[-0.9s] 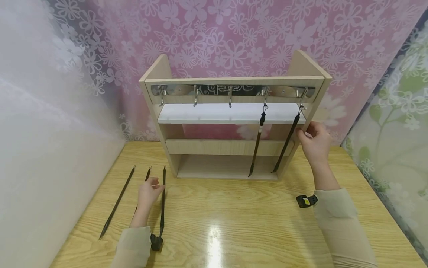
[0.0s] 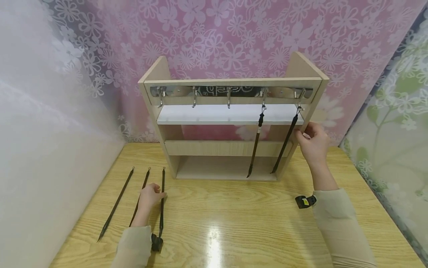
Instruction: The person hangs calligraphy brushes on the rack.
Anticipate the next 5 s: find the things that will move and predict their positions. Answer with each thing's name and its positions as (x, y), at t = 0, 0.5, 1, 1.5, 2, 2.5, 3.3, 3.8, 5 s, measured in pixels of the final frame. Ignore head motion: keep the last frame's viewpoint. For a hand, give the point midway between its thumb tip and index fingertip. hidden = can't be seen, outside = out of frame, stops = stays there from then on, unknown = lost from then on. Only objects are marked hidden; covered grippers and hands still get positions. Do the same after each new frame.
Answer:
dark calligraphy brush: (163, 202) (163, 201) (162, 201) (160, 198) (155, 188) (149, 173) (159, 159) hidden (215, 150)
left hand: (170, 191) (172, 192) (171, 194) (168, 191) (162, 181) (157, 171) (167, 163) unknown

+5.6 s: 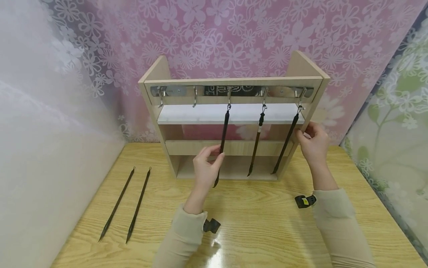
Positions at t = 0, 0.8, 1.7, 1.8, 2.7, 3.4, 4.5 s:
dark calligraphy brush: (221, 150) (223, 150) (224, 145) (224, 144) (228, 141) stops
left hand: (230, 150) (231, 149) (231, 147) (232, 146) (237, 143) (235, 144) (210, 157)

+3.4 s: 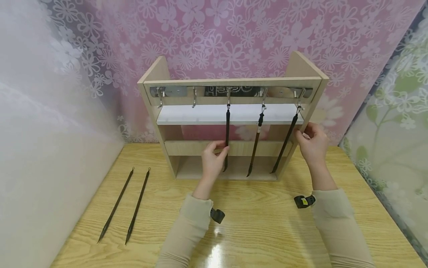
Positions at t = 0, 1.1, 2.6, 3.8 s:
left hand: (235, 144) (209, 157) (161, 180) (149, 192)

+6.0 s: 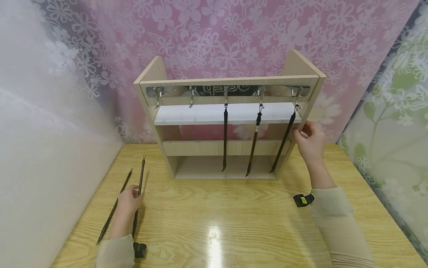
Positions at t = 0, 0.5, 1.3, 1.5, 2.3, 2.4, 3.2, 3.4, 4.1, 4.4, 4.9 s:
dark calligraphy brush: (138, 197) (142, 184) (150, 169) (155, 167) (173, 159) (176, 158) (191, 153) (191, 152) (193, 151) stops
left hand: (147, 190) (150, 181) (159, 171) (163, 170) (181, 164) (184, 163) (198, 158) (198, 158) (201, 154) stops

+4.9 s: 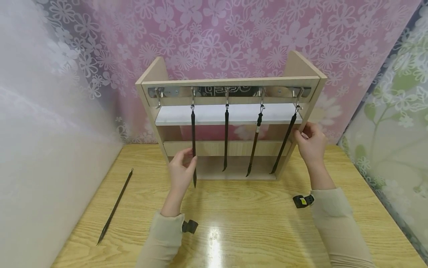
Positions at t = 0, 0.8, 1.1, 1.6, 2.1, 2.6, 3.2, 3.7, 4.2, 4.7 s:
left hand: (202, 153) (203, 148) (204, 148) (205, 148) (205, 148) (204, 148) (195, 154) (177, 163) (157, 174) (140, 181)

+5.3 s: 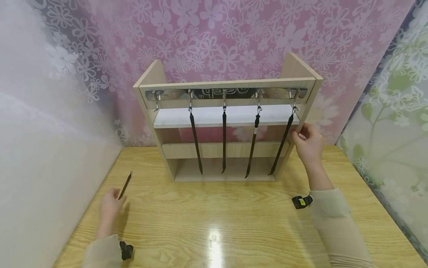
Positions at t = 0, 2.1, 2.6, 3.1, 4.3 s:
dark calligraphy brush: (114, 210) hidden hidden (121, 192) hidden

